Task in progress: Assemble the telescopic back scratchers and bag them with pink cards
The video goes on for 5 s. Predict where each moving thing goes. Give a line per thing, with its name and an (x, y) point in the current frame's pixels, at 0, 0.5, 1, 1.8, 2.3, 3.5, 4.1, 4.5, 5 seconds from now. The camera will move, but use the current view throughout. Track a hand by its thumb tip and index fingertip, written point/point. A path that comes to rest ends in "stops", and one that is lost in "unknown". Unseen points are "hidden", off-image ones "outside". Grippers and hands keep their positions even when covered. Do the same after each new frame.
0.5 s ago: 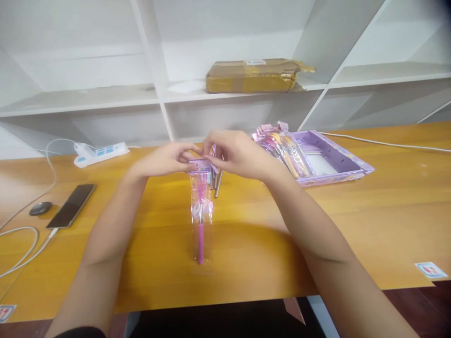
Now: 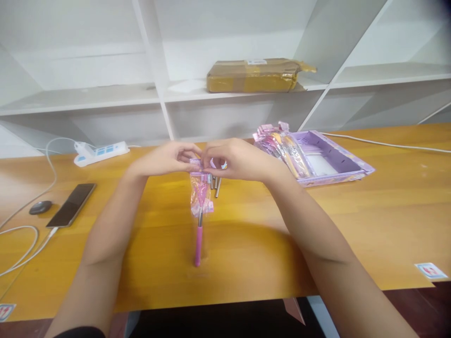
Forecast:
pink back scratcher in clear bag: (200, 211) (200, 214) (200, 210) (227, 154) (295, 128) hidden hidden hidden hidden
left hand: (200, 172)/(207, 161) (202, 173)/(207, 162) (197, 171)/(203, 159) (177, 128)/(179, 129) (157, 153)/(158, 152) (173, 156)/(177, 158) (180, 156)/(183, 159) (182, 157)/(184, 159) (204, 165)/(194, 167)
right hand: (205, 170)/(211, 172) (200, 171)/(213, 166) (208, 176)/(211, 176) (229, 167)/(226, 166) (292, 130)/(292, 129) (230, 148)/(227, 152) (221, 152)/(221, 156) (222, 152)/(221, 156) (214, 150)/(214, 151)

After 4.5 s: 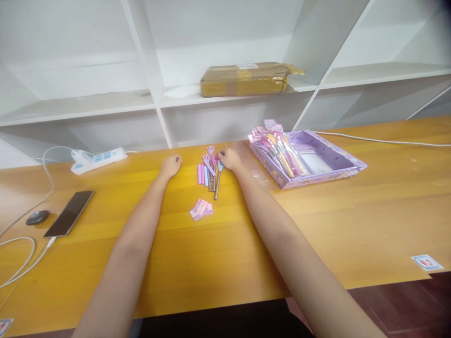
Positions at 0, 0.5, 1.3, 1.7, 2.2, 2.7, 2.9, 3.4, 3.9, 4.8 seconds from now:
purple telescopic back scratcher: (211, 168) (211, 168) (212, 169) (215, 154) (217, 156) (219, 150) (220, 148) (219, 147) (219, 148) (224, 145)
purple handle grip: (199, 174) (199, 174) (193, 166) (189, 157) (189, 159) (188, 152) (194, 152) (195, 153) (193, 152) (190, 152)
left hand: (180, 161)/(182, 163) (202, 168)/(192, 170) (194, 169)/(193, 166) (194, 158)/(193, 157) (193, 158)/(195, 156) (192, 152)/(193, 151) (197, 152)/(197, 151) (198, 152)/(195, 153) (194, 152)/(189, 150) (181, 149)/(182, 149)
right hand: (219, 154)/(218, 158) (211, 153)/(212, 154) (214, 147)/(216, 150) (228, 142)/(227, 140) (233, 143)/(232, 146) unknown

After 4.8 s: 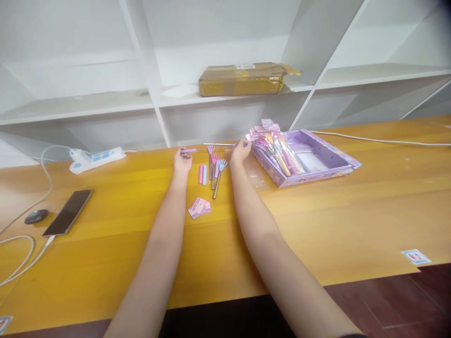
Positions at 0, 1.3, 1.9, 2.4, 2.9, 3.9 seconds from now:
purple telescopic back scratcher: (223, 145) (216, 148) (216, 149) (214, 148) (211, 148) (206, 150)
purple handle grip: (189, 151) (186, 152) (186, 153) (185, 155) (183, 155) (178, 154)
right hand: (241, 142)/(241, 141) (233, 142)/(232, 141) (234, 144)/(234, 142) unknown

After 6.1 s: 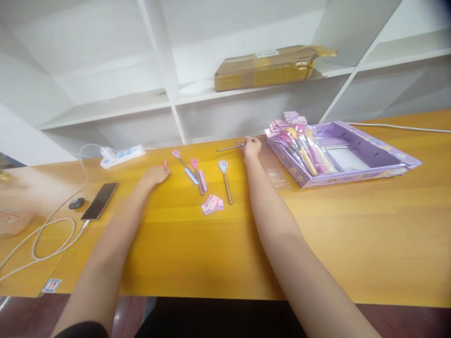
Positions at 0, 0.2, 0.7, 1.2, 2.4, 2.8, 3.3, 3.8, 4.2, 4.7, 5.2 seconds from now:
purple telescopic back scratcher: hidden (233, 147) (235, 147) (237, 147) (224, 147) stops
purple handle grip: hidden (156, 173) (177, 173) (196, 163) (196, 149) (195, 149) (197, 149) (199, 148) (200, 149) stops
pink handle grip: (166, 165) (178, 157) (197, 162) stops
left hand: (169, 170)/(165, 175) (180, 162)/(177, 166) (203, 163)/(198, 165) (199, 153)/(199, 150) (186, 141)/(189, 148) (184, 142)/(189, 148) (185, 141)/(189, 148) (189, 140)/(191, 148) (193, 141)/(194, 148) (195, 142)/(195, 147) (197, 143)/(197, 147)

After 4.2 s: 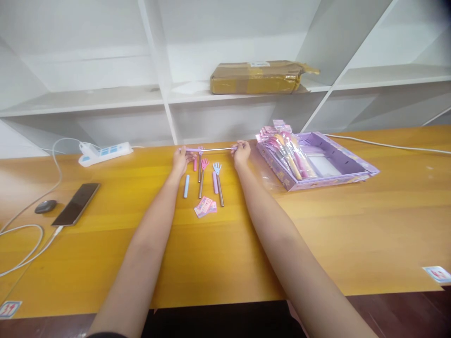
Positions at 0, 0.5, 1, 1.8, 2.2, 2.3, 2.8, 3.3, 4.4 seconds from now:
purple telescopic back scratcher: (219, 149) (219, 148) (219, 148) (214, 149) (213, 149) (212, 149) (212, 149) (212, 148) (206, 145)
purple handle grip: (193, 150) (194, 149) (196, 149) (195, 150) (197, 150) (196, 150) (196, 150) (197, 149) (156, 150)
left hand: (186, 142)/(186, 149) (187, 143)/(187, 148) (189, 144)/(189, 148) (188, 144)/(189, 149) (190, 144)/(191, 149) (190, 144)/(191, 149) (190, 144)/(192, 149) (190, 143)/(192, 149) (154, 138)/(161, 148)
right hand: (239, 141)/(239, 142) (240, 140)/(240, 142) (238, 141)/(238, 142) (224, 142)/(226, 144) (219, 142)/(224, 146) (218, 143)/(224, 146) (216, 143)/(222, 147) (216, 141)/(223, 146) (245, 129)/(239, 139)

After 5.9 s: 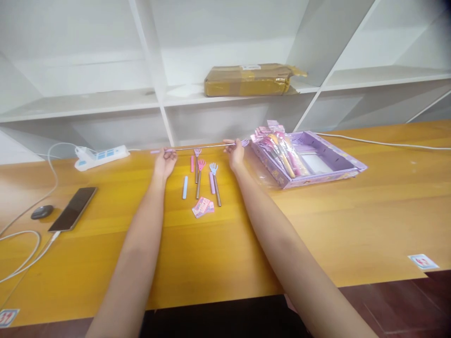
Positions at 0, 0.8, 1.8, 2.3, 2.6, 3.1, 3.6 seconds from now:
purple handle grip: (161, 151) (183, 151) (176, 153) (127, 158) (129, 158) (127, 154) (137, 150)
left hand: (163, 144)/(165, 149) (189, 143)/(192, 149) (181, 141)/(181, 153) (129, 149)/(124, 159) (130, 149)/(125, 159) (113, 149)/(125, 155) (129, 142)/(135, 150)
right hand: (237, 135)/(227, 142) (215, 140)/(207, 152) (216, 140)/(217, 153) (266, 132)/(264, 141) (267, 132)/(267, 142) (264, 130)/(260, 143) (257, 128)/(251, 142)

